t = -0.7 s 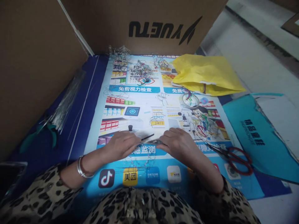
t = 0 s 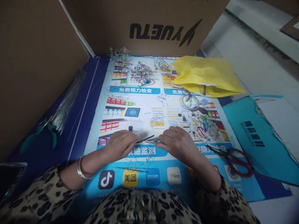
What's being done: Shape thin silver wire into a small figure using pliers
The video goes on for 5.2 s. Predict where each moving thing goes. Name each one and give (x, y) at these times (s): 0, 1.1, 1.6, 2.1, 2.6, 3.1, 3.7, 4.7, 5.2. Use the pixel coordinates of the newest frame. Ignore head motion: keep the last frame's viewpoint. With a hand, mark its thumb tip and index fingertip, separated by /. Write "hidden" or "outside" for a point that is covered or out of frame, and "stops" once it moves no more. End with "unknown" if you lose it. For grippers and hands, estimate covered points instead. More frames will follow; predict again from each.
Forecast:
black needle-nose pliers: (156, 141) (156, 140) (154, 139) (152, 140) stops
small silver wire figure: (143, 142) (142, 139) (141, 137) stops
right hand: (157, 145)/(164, 143) (157, 143)/(161, 139) (152, 144)/(157, 140) (151, 145)/(156, 140) (150, 145)/(155, 140) stops

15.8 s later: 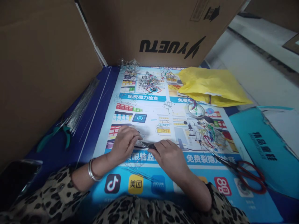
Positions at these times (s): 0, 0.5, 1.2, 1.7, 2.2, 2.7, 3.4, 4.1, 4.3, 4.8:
left hand: (138, 136)/(141, 139) (137, 135)/(140, 140) (137, 136)/(138, 140) (136, 134)/(137, 136) (136, 133)/(137, 134) (136, 134)/(137, 135) (135, 135)/(136, 136) (132, 131)/(134, 137) (132, 133)/(134, 137) (134, 135)/(137, 140)

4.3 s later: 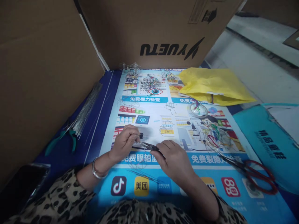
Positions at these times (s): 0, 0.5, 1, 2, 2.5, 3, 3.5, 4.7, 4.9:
black needle-nose pliers: (153, 147) (152, 148) (157, 142) (159, 141) (158, 141) (158, 142) (158, 142) (179, 134) (179, 135)
small silver wire figure: (141, 143) (143, 145) (143, 139) (141, 137) (141, 138) (142, 139) (146, 138) stops
left hand: (136, 134)/(139, 138) (139, 137)/(141, 142) (134, 129)/(139, 130) (131, 134)/(133, 132) (133, 136)/(134, 134) (135, 138)/(137, 137) (144, 138)/(146, 132) (139, 133)/(142, 131) (140, 133)/(142, 131)
right hand: (153, 151)/(157, 150) (152, 150)/(157, 152) (156, 144)/(159, 146) (159, 144)/(161, 145) (158, 144)/(161, 146) (157, 145)/(161, 146) (157, 144)/(161, 146) (178, 136)/(182, 138) (178, 137)/(182, 139)

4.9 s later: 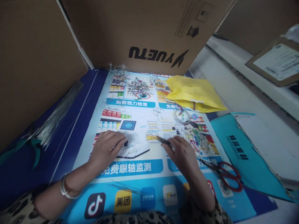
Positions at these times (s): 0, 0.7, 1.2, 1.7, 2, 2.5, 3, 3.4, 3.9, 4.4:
black needle-nose pliers: (164, 141) (160, 142) (162, 144) (163, 144) (162, 144) (161, 146) (163, 145) stops
small silver wire figure: (131, 144) (130, 143) (130, 143) (130, 143) (130, 143) (130, 143) (128, 143) (128, 142) (126, 142) (123, 142)
left hand: (124, 141)/(127, 138) (124, 138)/(126, 137) (124, 137)/(126, 137) (124, 137)/(125, 135) (124, 137)/(125, 134) (123, 138)/(124, 134) (121, 138)/(123, 132) (120, 139)/(120, 132) (117, 140)/(119, 133) (112, 137)/(115, 132)

